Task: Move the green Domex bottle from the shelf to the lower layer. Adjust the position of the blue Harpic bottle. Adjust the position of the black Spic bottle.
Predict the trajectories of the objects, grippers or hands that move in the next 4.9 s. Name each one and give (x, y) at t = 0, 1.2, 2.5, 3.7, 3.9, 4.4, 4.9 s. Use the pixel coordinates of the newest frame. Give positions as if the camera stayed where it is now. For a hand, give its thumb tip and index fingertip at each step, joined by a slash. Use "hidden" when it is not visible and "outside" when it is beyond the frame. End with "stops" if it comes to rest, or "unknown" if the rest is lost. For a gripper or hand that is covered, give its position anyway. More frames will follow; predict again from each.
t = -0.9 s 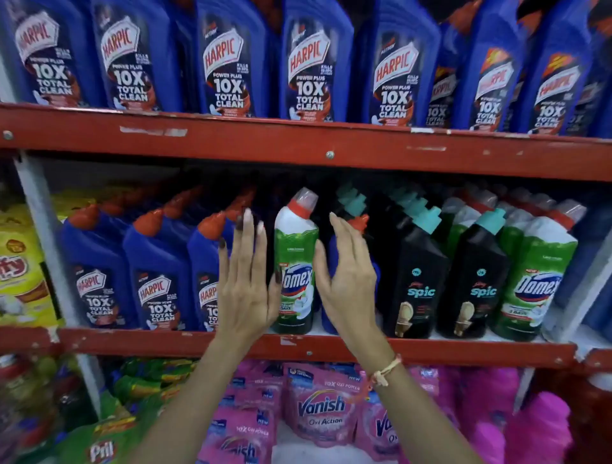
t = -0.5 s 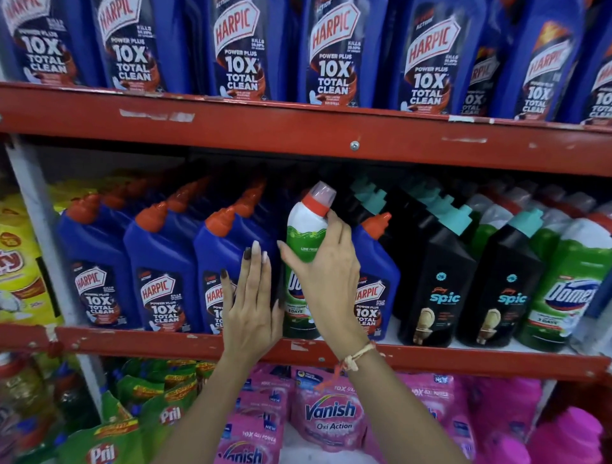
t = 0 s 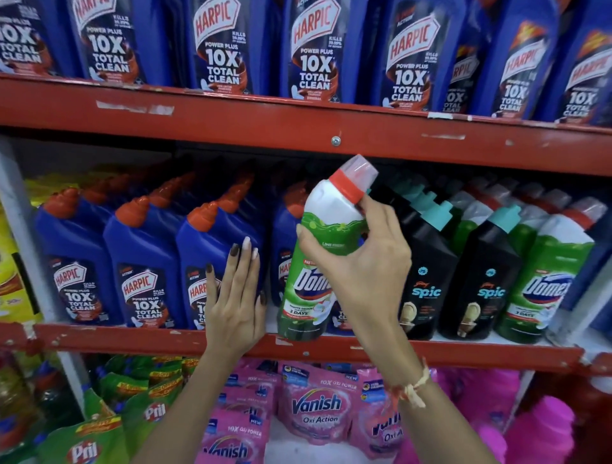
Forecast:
green Domex bottle: (320, 255) (327, 443) (332, 427) stops
blue Harpic bottle: (342, 311) (342, 311) (286, 270) (295, 268) stops
black Spic bottle: (483, 279) (483, 279) (483, 279) (484, 277) (497, 275) (373, 255) (359, 271)
left hand: (259, 283)/(252, 246) (266, 298)/(259, 259) (262, 296)/(249, 258) (315, 287)/(301, 249) (316, 288)/(301, 249) (308, 289)/(301, 250) (307, 290)/(295, 252)
right hand: (302, 226)/(348, 196) (305, 436)/(342, 407) (265, 251)/(299, 234) (456, 279)/(509, 269) (467, 275)/(530, 266) (344, 259)/(409, 240) (331, 271)/(390, 259)

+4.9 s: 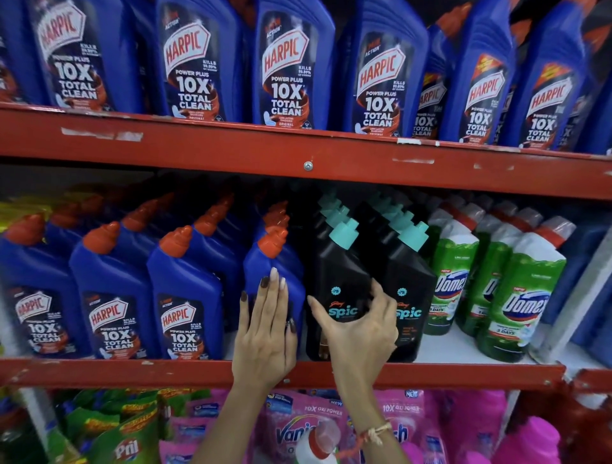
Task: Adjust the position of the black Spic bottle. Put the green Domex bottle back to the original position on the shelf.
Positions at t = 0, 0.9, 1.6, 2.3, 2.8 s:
green Domex bottle: (317, 456) outside (378, 398) (473, 291) (470, 289)
right hand: (311, 295)/(371, 281) outside/(336, 463) (362, 408)/(406, 371) (459, 278)/(498, 275) (457, 279)/(505, 272)

